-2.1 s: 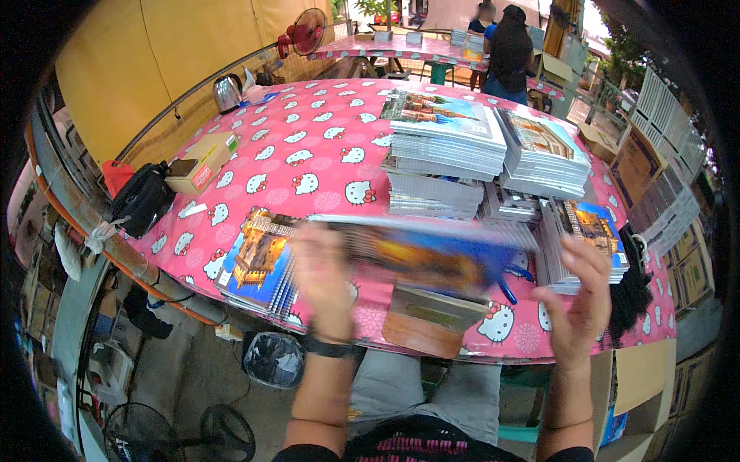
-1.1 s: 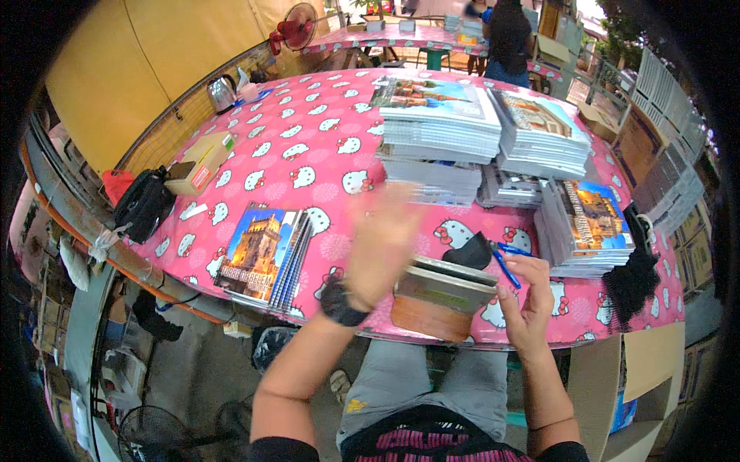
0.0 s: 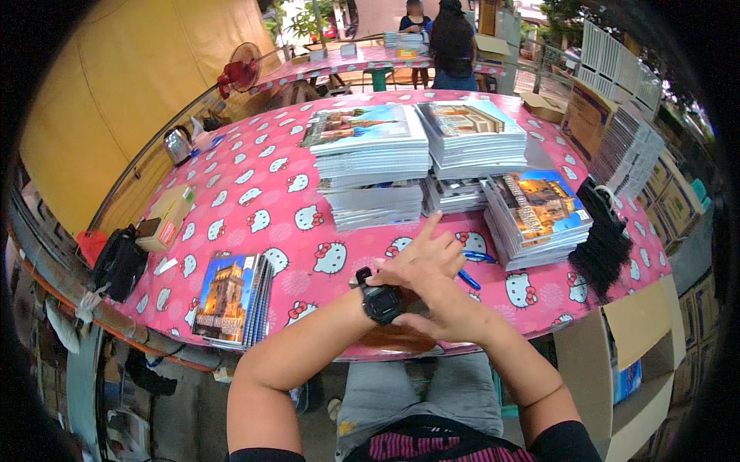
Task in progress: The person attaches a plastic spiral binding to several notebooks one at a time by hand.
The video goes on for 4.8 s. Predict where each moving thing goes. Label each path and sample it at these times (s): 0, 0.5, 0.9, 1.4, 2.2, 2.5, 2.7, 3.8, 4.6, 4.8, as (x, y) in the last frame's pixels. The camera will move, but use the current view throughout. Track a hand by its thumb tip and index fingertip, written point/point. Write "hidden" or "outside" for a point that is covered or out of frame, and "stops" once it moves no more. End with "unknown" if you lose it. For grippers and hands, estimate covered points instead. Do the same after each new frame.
notebook with blue castle cover: (540, 204) (544, 201) (539, 204) (437, 270) (404, 260) (383, 276) (367, 263) (436, 268) (398, 287) (401, 284)
slotted wooden book holder: (395, 336) (404, 316) (407, 310) (406, 312) stops
left hand: (446, 265)/(448, 260) (381, 312)/(375, 284) (407, 318)/(401, 297) (409, 300)/(412, 273) (341, 268)/(337, 251) (308, 267)/(302, 251) (307, 268)/(299, 248) (369, 259)/(369, 246) (327, 276)/(341, 276) (342, 281)/(348, 275)
right hand: (395, 324)/(374, 270) (530, 246)/(527, 226) (533, 244)/(530, 227) (447, 352)/(440, 334) (453, 299)/(454, 286) (448, 301)/(448, 288) (450, 301)/(449, 283) (460, 304)/(459, 302) (595, 246)/(597, 237) (573, 260)/(578, 250)

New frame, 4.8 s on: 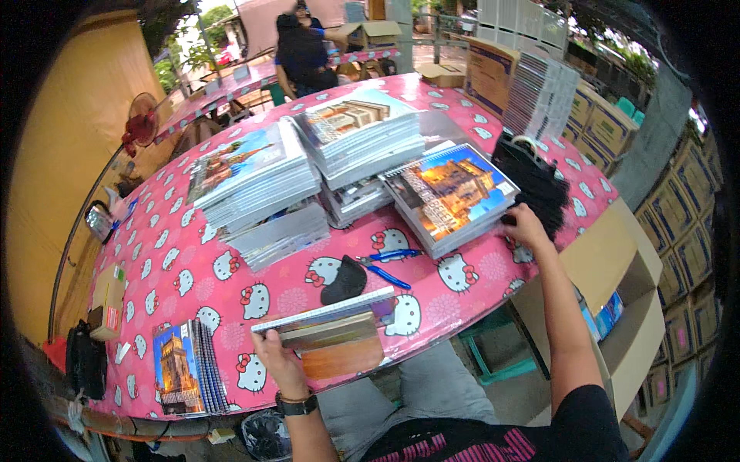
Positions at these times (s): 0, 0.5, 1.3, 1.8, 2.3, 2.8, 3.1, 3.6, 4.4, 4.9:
notebook with blue castle cover: (326, 312) (309, 313) (292, 321) (285, 325) (283, 324) (285, 330) (296, 324) (278, 319) (282, 319) (278, 323)
black plastic spiral coil: hidden (515, 219) (458, 258) (380, 305) (374, 309) (363, 326) (371, 322) (388, 318) (411, 312) (406, 328)
black rubber grip pad: (345, 282) (345, 282) (345, 282) (345, 282) (345, 282) (345, 282) (345, 282) (337, 282) (386, 296) (374, 303)
left hand: (268, 325)/(274, 316) (251, 312)/(255, 312) (229, 316)/(208, 300) (345, 322)/(344, 311) (349, 329)/(348, 318) (345, 338)/(344, 325) (361, 333)/(352, 316) (360, 321)/(353, 309) (363, 329)/(355, 316) (358, 336)/(352, 321)
right hand: (513, 222)/(515, 210) (512, 224)/(517, 216) (485, 253)/(470, 234) (374, 313)/(365, 300) (371, 319)/(363, 309) (377, 341)/(365, 325) (374, 330)/(356, 300) (336, 302)/(343, 266) (416, 278)/(374, 285) (406, 289)/(362, 294)

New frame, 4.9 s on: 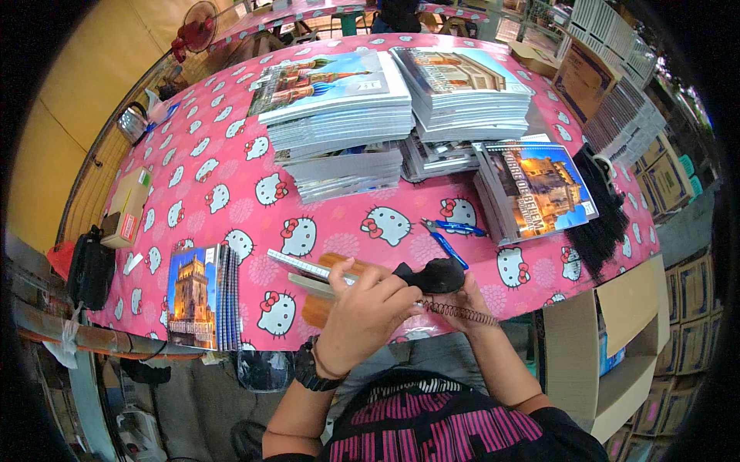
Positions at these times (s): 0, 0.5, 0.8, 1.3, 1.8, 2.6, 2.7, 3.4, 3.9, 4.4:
notebook with blue castle cover: (330, 276) (334, 276) (328, 276) (346, 279) (347, 279) (352, 277) (356, 273) (352, 283) (357, 281) (377, 287)
black plastic spiral coil: (459, 312) (470, 317) (465, 318) (437, 300) (456, 298) (429, 287) (402, 271) (396, 275) (383, 270) (400, 269)
black rubber grip pad: (434, 276) (439, 276) (428, 280) (418, 266) (413, 259) (388, 263) (377, 246) (362, 239) (341, 243) (386, 228)
left hand: (414, 311)/(414, 295) (416, 298)/(413, 291) (396, 295)/(394, 273) (391, 300)/(379, 274) (387, 297)/(368, 248) (356, 272)/(283, 241) (355, 273)/(286, 243) (319, 260)/(298, 235) (315, 259)/(300, 235) (334, 249)/(332, 228)
right hand: (474, 274)/(422, 262) (480, 278)/(425, 267) (473, 286)/(423, 273) (449, 277)/(421, 272) (426, 272)/(408, 260) (419, 253)/(398, 246) (414, 247)/(397, 240) (380, 234)/(366, 233) (374, 230)/(347, 232) (409, 233)/(400, 209)

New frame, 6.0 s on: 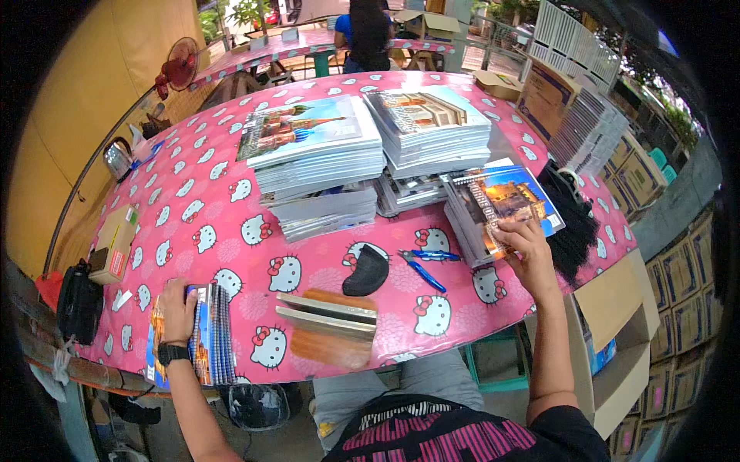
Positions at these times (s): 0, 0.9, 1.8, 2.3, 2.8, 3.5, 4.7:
notebook with blue castle cover: (506, 206) (347, 295) (327, 296) (323, 311) (326, 312) (310, 308) (308, 307)
left hand: (190, 292)/(181, 282) (288, 317)/(285, 294) (258, 295)/(246, 265) (252, 287)/(261, 287) (346, 315)/(294, 278) (371, 327)/(377, 314) (374, 319)/(376, 307)
right hand: (503, 251)/(497, 228) (399, 326)/(395, 312) (388, 331)/(393, 289) (540, 241)/(545, 229) (586, 215)/(588, 195) (413, 323)/(402, 309) (411, 324)/(389, 306)

